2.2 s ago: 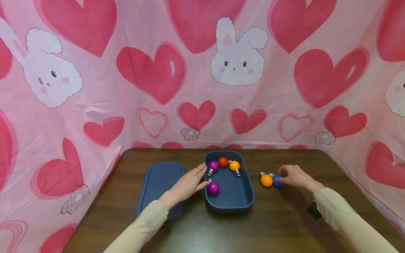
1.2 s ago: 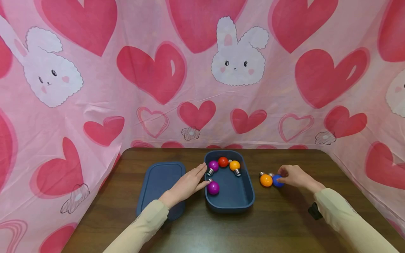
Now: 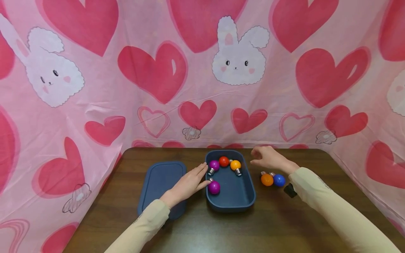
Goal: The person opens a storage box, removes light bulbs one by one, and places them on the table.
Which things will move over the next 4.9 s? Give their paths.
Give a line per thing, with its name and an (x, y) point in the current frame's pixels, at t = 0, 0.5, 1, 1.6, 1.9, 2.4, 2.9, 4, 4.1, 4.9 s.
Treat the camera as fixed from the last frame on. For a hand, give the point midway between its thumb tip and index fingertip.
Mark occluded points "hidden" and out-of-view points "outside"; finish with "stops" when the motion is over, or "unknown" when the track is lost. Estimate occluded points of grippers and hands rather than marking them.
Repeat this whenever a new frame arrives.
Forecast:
orange light bulb: (236, 166) (236, 166) (235, 166) (233, 166) (232, 168) (231, 174) (230, 171) (245, 159) (248, 158) (270, 159)
right hand: (252, 161) (238, 160) (235, 167) (234, 168) (232, 169) (230, 176) (229, 173) (244, 160) (247, 159) (271, 158)

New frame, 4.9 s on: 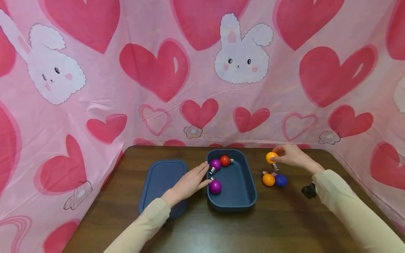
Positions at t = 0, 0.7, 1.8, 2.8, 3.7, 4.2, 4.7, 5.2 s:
orange light bulb: (272, 159) (286, 166) (289, 174) stops
right hand: (273, 159) (288, 165) (292, 173) (290, 173) (293, 171) (295, 170) (289, 166) (270, 160)

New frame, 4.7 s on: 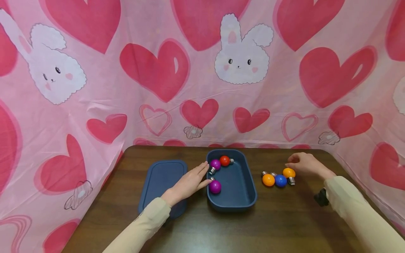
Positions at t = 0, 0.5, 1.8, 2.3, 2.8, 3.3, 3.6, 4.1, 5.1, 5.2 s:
red light bulb: (225, 161) (225, 161) (225, 161) (224, 161) (224, 160) (227, 167) (227, 168) (229, 165) (249, 155) (252, 155)
right hand: (289, 166) (270, 160) (229, 159) (225, 160) (224, 162) (226, 168) (226, 169) (228, 166) (250, 157) (252, 157)

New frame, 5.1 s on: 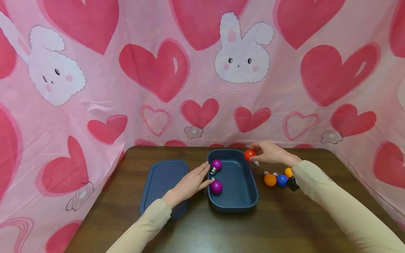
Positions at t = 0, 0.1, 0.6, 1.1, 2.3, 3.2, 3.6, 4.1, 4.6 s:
red light bulb: (250, 155) (253, 155) (270, 154) (285, 158) (304, 172) (303, 174) stops
right hand: (251, 157) (253, 157) (271, 156) (288, 159) (310, 173) (309, 174) (308, 174) (308, 174) (307, 169)

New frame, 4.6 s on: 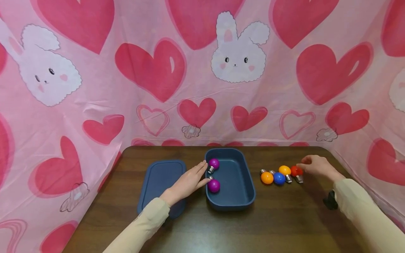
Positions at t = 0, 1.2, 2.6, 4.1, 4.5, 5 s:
purple light bulb: (213, 164) (213, 164) (213, 164) (214, 164) (219, 163) (225, 163)
right hand: (303, 166) (263, 155) (219, 162) (214, 163) (218, 163) (224, 163)

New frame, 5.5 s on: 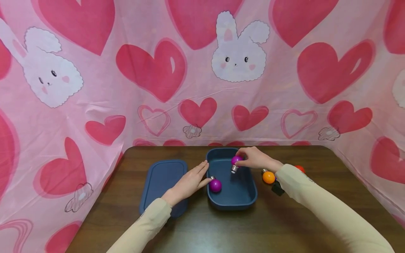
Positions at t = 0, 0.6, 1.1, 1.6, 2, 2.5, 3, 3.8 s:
purple light bulb: (237, 162) (256, 159) (274, 160) (288, 163) (302, 166) (313, 176) (314, 182) (311, 181)
right hand: (236, 163) (257, 161) (275, 161) (291, 164) (305, 168) (316, 177) (318, 181) (315, 182)

